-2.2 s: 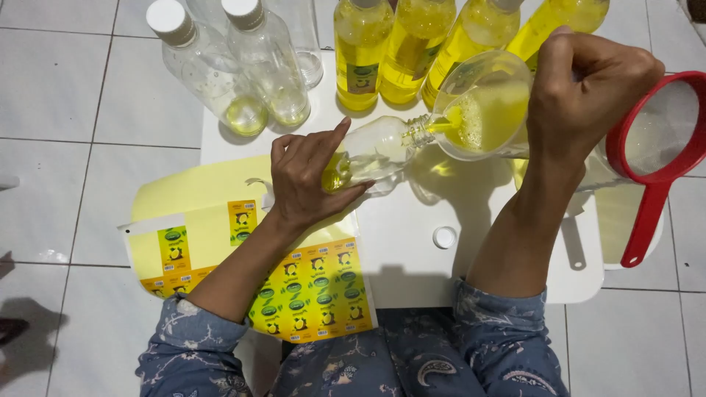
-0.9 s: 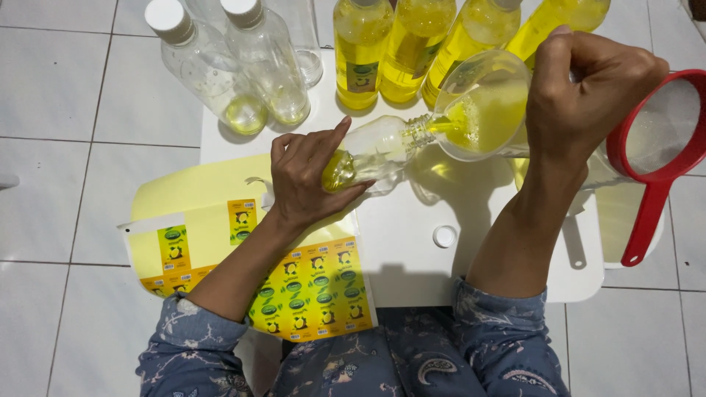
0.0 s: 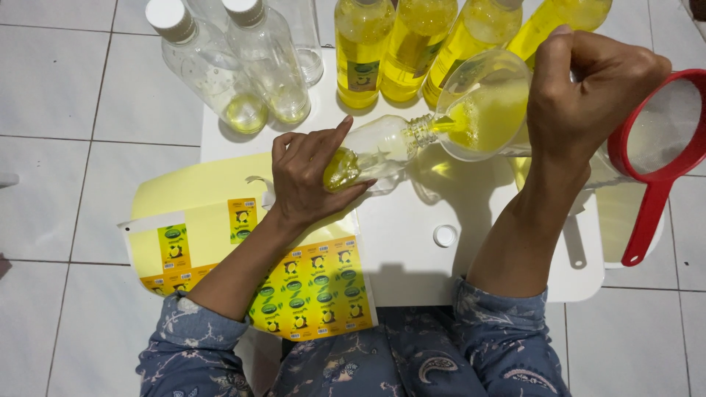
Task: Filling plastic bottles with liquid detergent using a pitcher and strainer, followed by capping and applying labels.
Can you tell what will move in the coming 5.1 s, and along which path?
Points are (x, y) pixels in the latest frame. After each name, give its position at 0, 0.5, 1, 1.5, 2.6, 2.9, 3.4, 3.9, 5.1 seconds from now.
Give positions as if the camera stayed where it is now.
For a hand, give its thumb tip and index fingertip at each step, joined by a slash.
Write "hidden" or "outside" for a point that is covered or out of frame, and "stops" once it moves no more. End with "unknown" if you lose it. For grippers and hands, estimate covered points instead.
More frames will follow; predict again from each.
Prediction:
right hand: (564, 29)/(551, 81) (562, 30)/(544, 72) (561, 28)/(542, 69) (559, 33)/(545, 77) (558, 35)/(538, 77) (555, 33)/(537, 74) (555, 37)/(540, 82) (553, 36)/(535, 77) (553, 36)/(544, 84)

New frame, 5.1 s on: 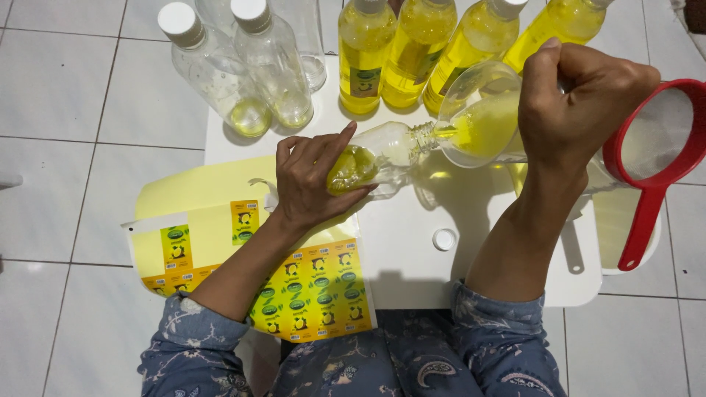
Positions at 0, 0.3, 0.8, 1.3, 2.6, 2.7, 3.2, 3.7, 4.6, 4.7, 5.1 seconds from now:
right hand: (552, 45)/(543, 90) (551, 43)/(534, 82) (550, 43)/(535, 83) (551, 43)/(534, 84) (552, 45)/(537, 92) (550, 45)/(535, 90) stops

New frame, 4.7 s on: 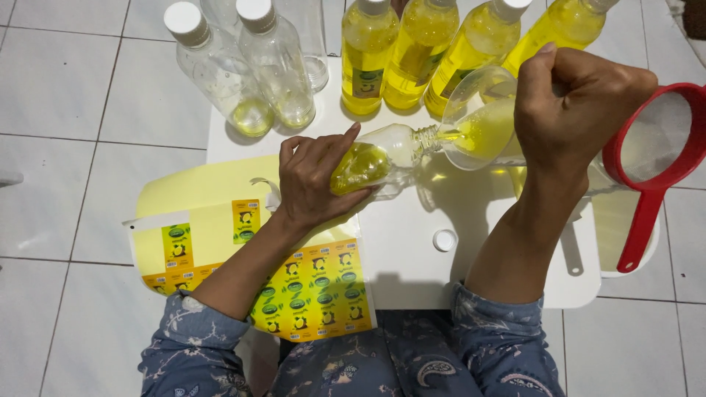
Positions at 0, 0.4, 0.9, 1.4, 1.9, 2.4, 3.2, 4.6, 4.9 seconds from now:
left hand: (376, 184)/(358, 126) (378, 183)/(359, 126) (377, 183)/(358, 127) (375, 181)/(355, 126) (373, 181)/(355, 125) (373, 180)/(353, 125) (376, 181)/(344, 118) stops
right hand: (546, 47)/(531, 88) (548, 46)/(533, 90) (545, 47)/(534, 94) (540, 47)/(528, 91) (536, 46)/(525, 89) (533, 49)/(524, 94) (532, 51)/(523, 97) (529, 56)/(520, 103) (528, 56)/(520, 104)

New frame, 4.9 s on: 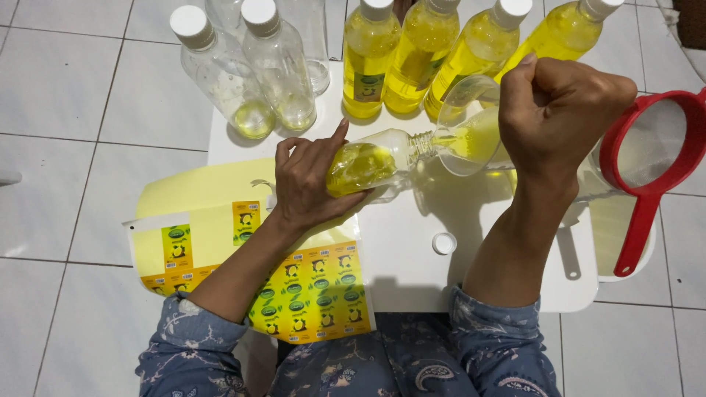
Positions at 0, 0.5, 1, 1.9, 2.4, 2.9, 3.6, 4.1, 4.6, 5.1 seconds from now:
right hand: (528, 62)/(520, 108) (528, 61)/(520, 109) (525, 62)/(520, 112) (524, 64)/(518, 112) (520, 64)/(518, 111) (518, 63)/(517, 113) (516, 66)/(515, 115) stops

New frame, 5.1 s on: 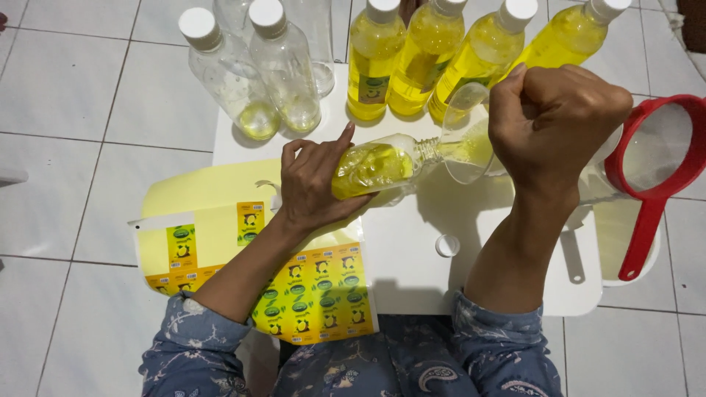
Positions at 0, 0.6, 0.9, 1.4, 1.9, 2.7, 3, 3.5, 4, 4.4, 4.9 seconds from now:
left hand: (379, 189)/(353, 125) (379, 190)/(353, 125) (379, 191)/(352, 126) (378, 189)/(353, 126) (377, 188)/(351, 127) (374, 195)/(356, 135) stops
right hand: (517, 71)/(520, 125) (516, 73)/(519, 129) (514, 73)/(517, 126) (511, 75)/(520, 131) (520, 73)/(521, 126) (516, 71)/(517, 125) (507, 75)/(516, 131) stops

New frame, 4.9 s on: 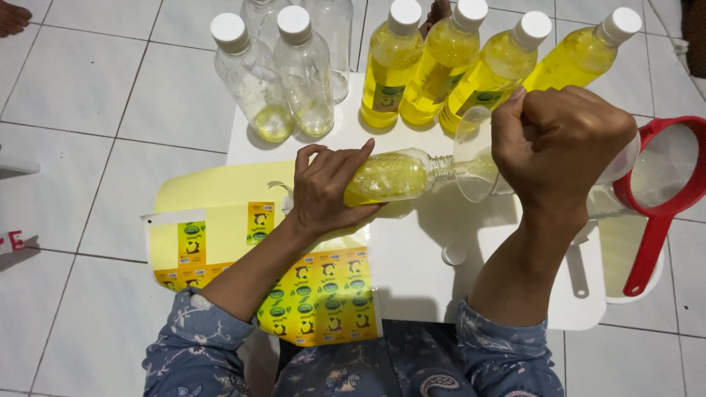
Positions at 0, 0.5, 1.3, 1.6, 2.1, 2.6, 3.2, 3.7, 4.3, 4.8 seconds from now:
clear plastic bottle: (394, 176) (386, 172) (363, 155) (363, 155) (364, 161) (362, 163) (360, 161) (360, 165) (369, 162) (357, 167)
small clear measuring pitcher: (489, 154) (501, 147) (498, 171) (483, 178) stops
white bottle cap: (453, 254) (453, 254) (453, 254) (453, 254) (453, 254) (447, 252) (370, 127) (370, 141) (391, 143) (391, 143)
left hand: (384, 200)/(372, 143) (382, 195)/(365, 140) (386, 193)/(349, 140) (385, 196)/(346, 138) (388, 210)/(345, 136) (388, 196)/(329, 131) (390, 188)/(336, 137) (389, 183)/(341, 133) (391, 180)/(338, 131) (498, 280)/(531, 244)
right hand: (517, 92)/(522, 146) (546, 80)/(543, 128) (578, 135)/(564, 167) (564, 152)/(545, 172) (531, 222)/(574, 206) (439, 260)/(433, 239) (352, 137)/(361, 99) (360, 150)/(353, 118) (377, 160)/(394, 102) (607, 242)/(658, 227)

